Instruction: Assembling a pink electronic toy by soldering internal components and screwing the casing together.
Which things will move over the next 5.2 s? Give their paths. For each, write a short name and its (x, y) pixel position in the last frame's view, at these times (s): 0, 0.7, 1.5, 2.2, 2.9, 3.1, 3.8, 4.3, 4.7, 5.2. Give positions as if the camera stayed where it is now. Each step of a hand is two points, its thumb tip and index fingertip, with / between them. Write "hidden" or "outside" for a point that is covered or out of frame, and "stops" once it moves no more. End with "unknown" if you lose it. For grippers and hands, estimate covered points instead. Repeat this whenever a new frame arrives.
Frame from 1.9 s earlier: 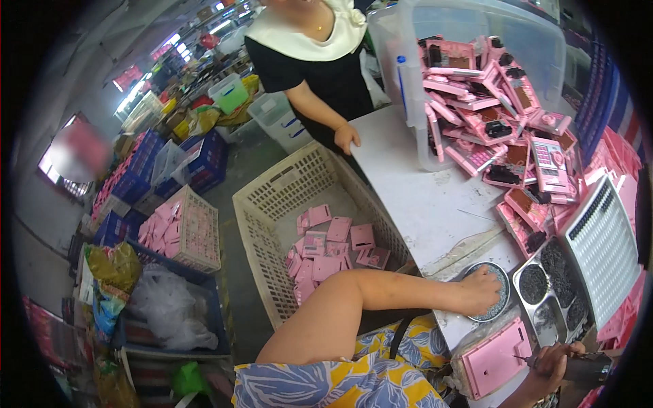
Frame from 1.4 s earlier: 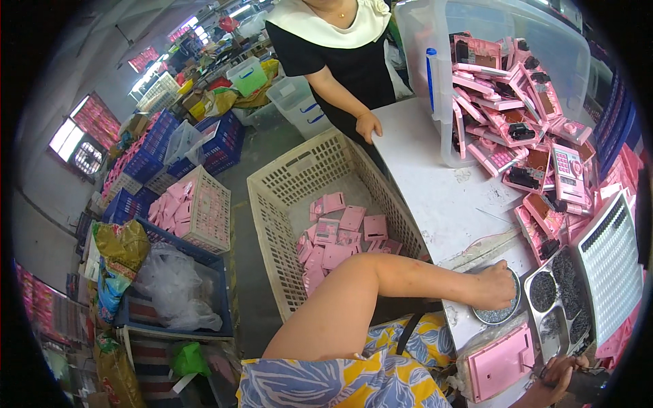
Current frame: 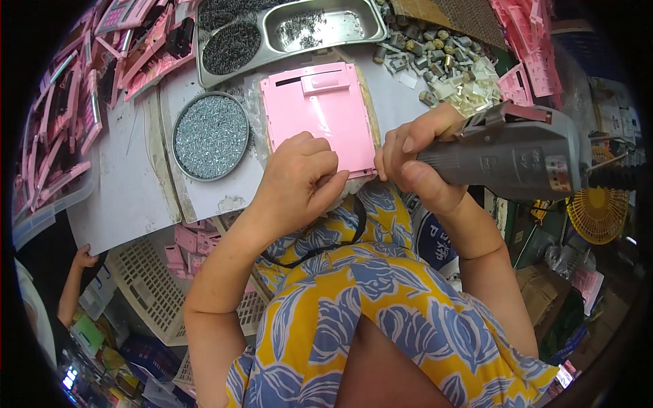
grey electric screwdriver: (500, 160) (557, 158) (513, 73) (508, 61) (501, 52) (499, 53) (529, 67) (480, 68) (514, 62) (504, 34)
left hand: (343, 175)/(320, 182) (355, 180)/(357, 171) (231, 130)/(227, 130) (260, 133)/(249, 137) (260, 135)/(248, 147) (260, 137)/(250, 148) (333, 148)/(330, 140) (340, 148)/(331, 141) (343, 141)/(343, 132) (323, 127)/(313, 118)
right hand: (409, 180)/(419, 143) (472, 199)/(450, 124) (449, 88)/(436, 51) (449, 69)/(440, 42) (441, 57)/(434, 35) (444, 60)/(435, 36) (445, 73)/(440, 41) (380, 86)/(392, 67) (443, 84)/(424, 42) (429, 44)/(412, 17)

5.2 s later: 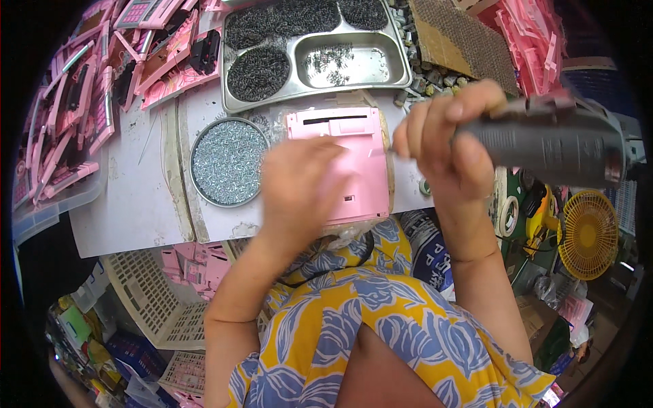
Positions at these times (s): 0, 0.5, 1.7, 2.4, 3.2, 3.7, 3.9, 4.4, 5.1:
grey electric screwdriver: (531, 146) (466, 73) (412, 96) (434, 76) (376, 12) (359, 65) (289, 125) (340, 121) (354, 111)
left hand: (345, 172)/(338, 163) (234, 149)/(227, 154) (300, 185)/(280, 184) (279, 166)/(264, 160) (250, 157)/(239, 157) (268, 170)/(257, 171) (279, 181)/(273, 178) (288, 184)/(281, 176) (275, 168)/(264, 171)
right hand: (468, 147)/(456, 107) (390, 80)/(401, 76) (390, 152)/(346, 90) (343, 104)/(334, 72) (290, 62)/(281, 44) (285, 122)/(266, 85) (246, 187)/(244, 117) (276, 182)/(279, 127) (277, 154)/(291, 138)

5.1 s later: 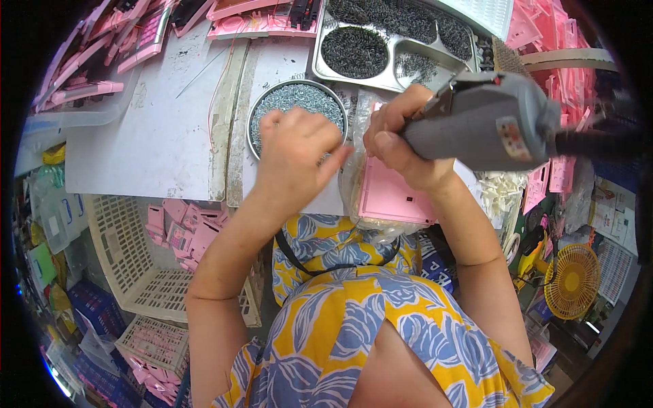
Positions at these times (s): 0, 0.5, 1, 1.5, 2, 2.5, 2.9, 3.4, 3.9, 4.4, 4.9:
grey electric screwdriver: (474, 128) (538, 194) (511, 231) (484, 177) (581, 211) (583, 149) (565, 89) stops
closed pink toy casing: (396, 178) (396, 178) (396, 178) (405, 151) (203, 219) hidden hidden hidden hidden hidden hidden
open pink toy panel with circuit board: hidden hidden hidden hidden hidden outside outside (420, 186) (404, 172) (413, 169) (413, 169)
left hand: (346, 148)/(335, 147) (368, 181)/(364, 178) (351, 200)/(351, 161) (408, 144)/(412, 117) (183, 232)/(170, 215) (176, 166)/(172, 172) outside (340, 171)/(359, 163) (361, 138)/(370, 127) (358, 226)/(373, 216) (391, 225)/(394, 215)
right hand: (383, 135)/(398, 125) (473, 209)/(461, 160) (435, 239)/(436, 201) (408, 202)/(417, 183) (603, 229)/(604, 200) (556, 165)/(540, 108) (542, 132)/(575, 110) (447, 124)/(401, 122) (424, 168)/(437, 164) (429, 245)/(430, 234) (415, 228)/(418, 196)

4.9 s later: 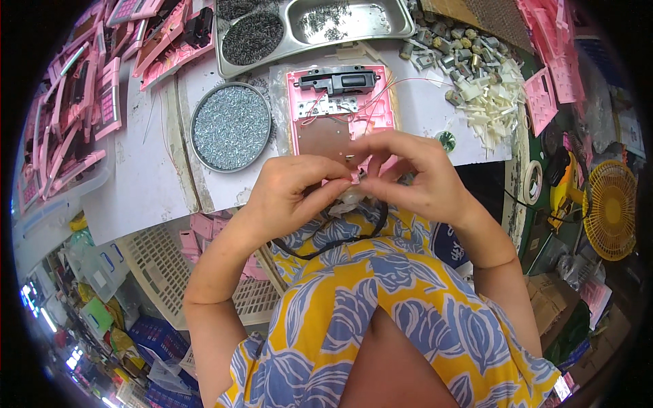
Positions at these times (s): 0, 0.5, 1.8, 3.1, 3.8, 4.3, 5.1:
open pink toy panel with circuit board: (342, 117) (342, 117) (342, 117) (341, 122) (349, 132) (343, 129) (341, 124)
left hand: (342, 189)/(342, 177) (347, 190)/(353, 175) (367, 207)/(378, 188) (320, 195)/(335, 169) (327, 211)/(335, 193) (320, 202)/(331, 186) (318, 200)/(328, 183)
right hand: (365, 184)/(355, 148) (388, 190)/(388, 182) (409, 212)/(381, 170) (391, 153)/(389, 137) unknown

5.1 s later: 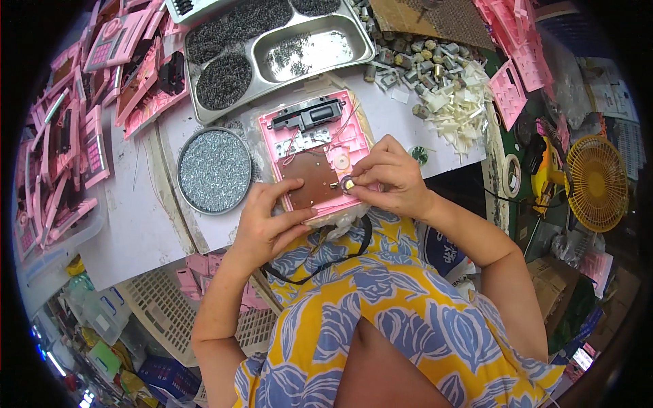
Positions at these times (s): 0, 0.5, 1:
left hand: (304, 230)/(312, 213) (300, 237)/(310, 212) (306, 47)/(302, 42)
right hand: (354, 191)/(361, 183) (396, 90)/(390, 80) (390, 114)/(381, 106)

